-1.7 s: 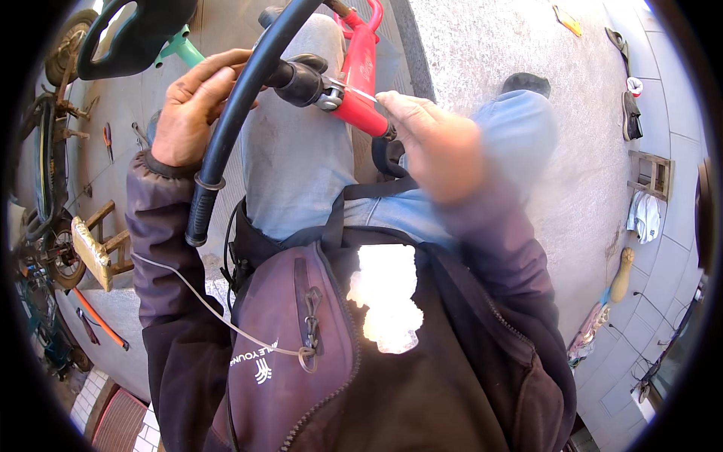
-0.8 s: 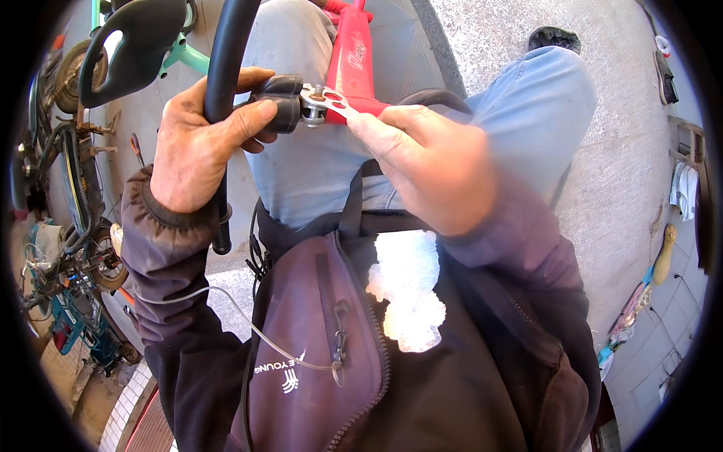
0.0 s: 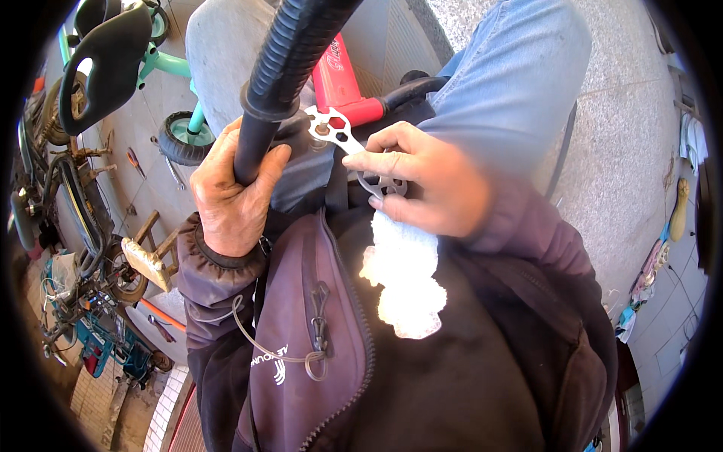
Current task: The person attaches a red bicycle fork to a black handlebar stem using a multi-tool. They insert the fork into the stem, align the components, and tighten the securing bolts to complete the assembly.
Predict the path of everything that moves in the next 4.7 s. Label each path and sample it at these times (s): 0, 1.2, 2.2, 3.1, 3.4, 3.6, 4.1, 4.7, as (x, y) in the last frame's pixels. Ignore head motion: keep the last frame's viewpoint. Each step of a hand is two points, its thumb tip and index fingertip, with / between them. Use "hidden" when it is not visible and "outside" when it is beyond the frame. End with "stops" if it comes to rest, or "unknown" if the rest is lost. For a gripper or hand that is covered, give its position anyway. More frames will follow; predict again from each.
small red bicycle with black handlebar: (294, 122) (296, 121) (298, 120) (307, 120) (309, 119) (313, 120) (314, 133) (316, 133)
left hand: (280, 152)/(269, 122) (278, 151)/(267, 118) (282, 146)/(270, 115) (290, 144)/(280, 113) (292, 140)/(284, 107) (297, 139)/(288, 106) (298, 137)/(289, 110) (302, 136)/(294, 106)
right hand: (388, 196)/(354, 164) (373, 151)/(364, 145) (356, 161)/(355, 177) (358, 159)/(359, 180) (342, 146)/(352, 174) (343, 140)/(352, 169) (334, 154)/(357, 168) (340, 155)/(362, 170)

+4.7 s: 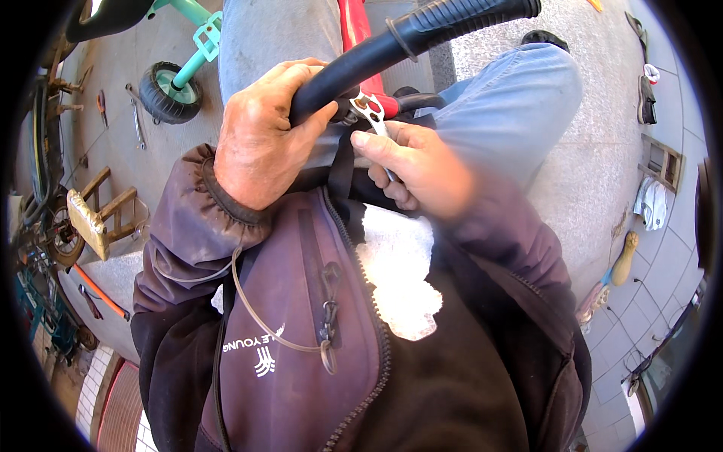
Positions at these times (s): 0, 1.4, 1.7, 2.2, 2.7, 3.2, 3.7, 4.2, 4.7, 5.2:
silver flat multi-hole wrench: (380, 128) (388, 113) (378, 126) (375, 123) (375, 121) (366, 110) (361, 101) (356, 97) (358, 99) (382, 80)
small red bicycle with black handlebar: (342, 108) (338, 108) (338, 105) stops
left hand: (327, 107)/(330, 76) (324, 108)/(325, 76) (320, 106)/(322, 78) (319, 108)/(320, 79) (319, 109)/(319, 79) (317, 109)/(318, 80) (318, 107)/(322, 80) (314, 105)/(314, 74) stops
right hand: (356, 138)/(368, 159) (380, 132)/(366, 134) (370, 143)/(363, 152) (368, 139)/(361, 148) (374, 137)/(374, 135) (358, 124)/(382, 132) (357, 115)/(381, 128) (356, 108)/(375, 117) (359, 110)/(374, 117) (397, 92)/(385, 101)

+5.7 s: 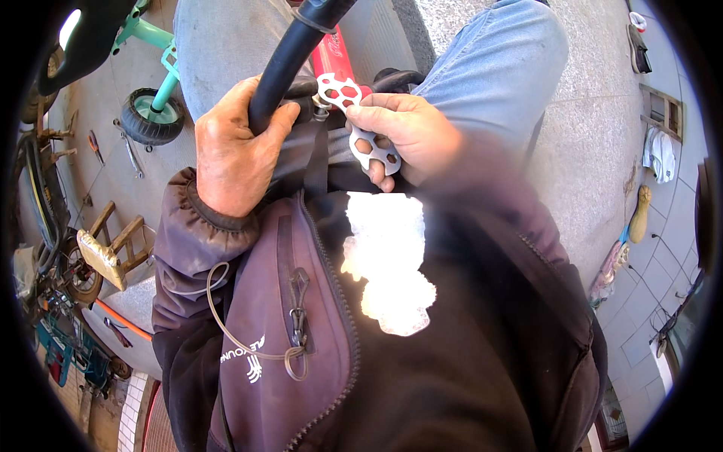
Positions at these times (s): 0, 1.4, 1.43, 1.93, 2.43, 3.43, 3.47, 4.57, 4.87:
silver flat multi-hole wrench: (355, 115) (342, 127) (342, 127) (348, 122) (348, 113) (349, 107) (351, 107) (329, 84) (329, 90)
left hand: (290, 110)/(279, 80) (293, 111)/(284, 80) (292, 112)/(284, 80) (291, 111)/(282, 79) (293, 110)/(283, 78) (302, 111)/(297, 80) (302, 111)/(297, 80) (288, 103)/(282, 79) (283, 100)/(277, 79)
right hand: (352, 109)/(342, 122) (344, 113)/(333, 129) (345, 114)/(335, 129) (351, 110)/(354, 130) (335, 135)/(344, 141) (344, 129)/(360, 129) (344, 129)/(360, 128) (327, 100)/(352, 98) (327, 101)/(351, 103)

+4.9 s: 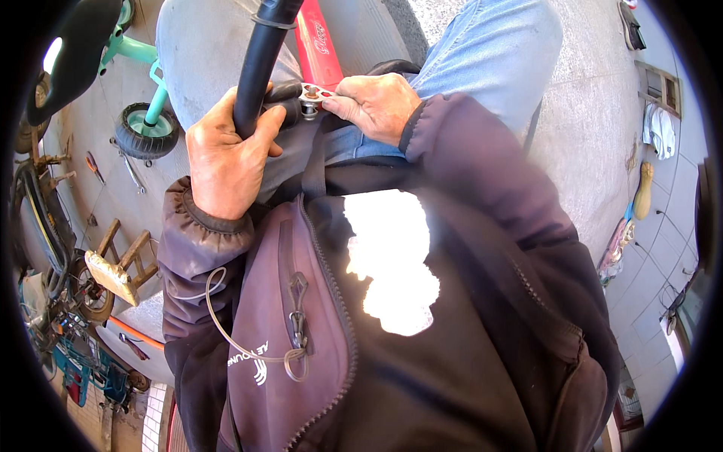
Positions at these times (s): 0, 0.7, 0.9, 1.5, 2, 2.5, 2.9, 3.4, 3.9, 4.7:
silver flat multi-hole wrench: (323, 94) (333, 98) (333, 109) (334, 120) (332, 121) (338, 118) (335, 105) (340, 107) (339, 98) (339, 97)
right hand: (322, 106)/(347, 105) (338, 102)/(337, 115) (329, 112)/(332, 128) (327, 99)/(332, 128) (327, 101)/(332, 130) (332, 105)/(341, 125) (331, 129)/(343, 121) (330, 133)/(356, 123) (353, 110)/(342, 93) (353, 109)/(340, 104)

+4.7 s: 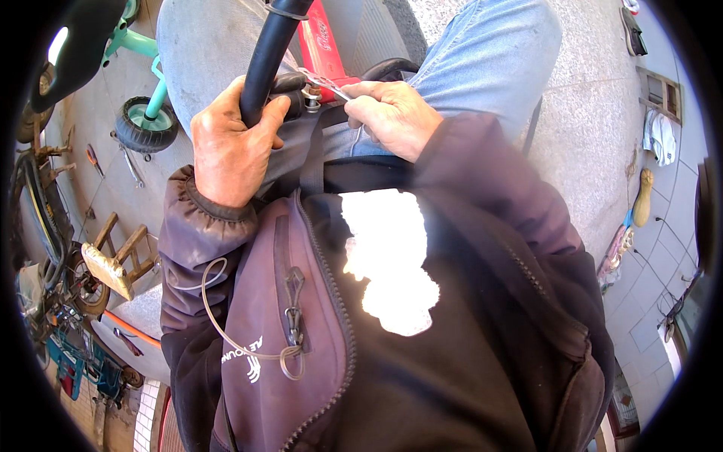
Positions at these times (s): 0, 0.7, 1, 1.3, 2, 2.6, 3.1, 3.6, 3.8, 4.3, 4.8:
silver flat multi-hole wrench: (338, 92) (337, 91) (338, 101) (335, 103) (331, 120) (325, 119) (336, 114) (348, 95) (339, 104) (334, 113) (337, 113)
right hand: (351, 104)/(339, 100) (339, 104)/(344, 109) (333, 106)/(344, 118) (324, 104)/(344, 131) (323, 98)/(322, 127) (324, 101)/(313, 126) (333, 97)/(336, 125) (346, 83)/(362, 109) (336, 92)/(354, 117) (326, 98)/(330, 123) (330, 97)/(332, 120)

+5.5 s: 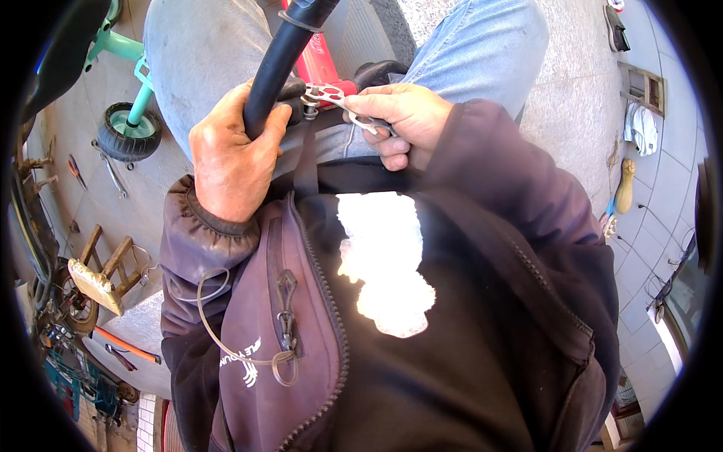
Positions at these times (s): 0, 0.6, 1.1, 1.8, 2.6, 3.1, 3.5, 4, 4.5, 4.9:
silver flat multi-hole wrench: (343, 105) (335, 98) (330, 97) (328, 100) (325, 98) (327, 95) (319, 93) (314, 86) (323, 92) (315, 89)
right hand: (343, 100)/(354, 116) (336, 109)/(341, 89) (338, 112)/(349, 106) (336, 113)/(350, 116) (336, 109)/(336, 100) (324, 108)/(353, 104) (322, 107)/(348, 100) (322, 98)/(336, 94) (337, 91)/(338, 90) (335, 116)/(324, 87)

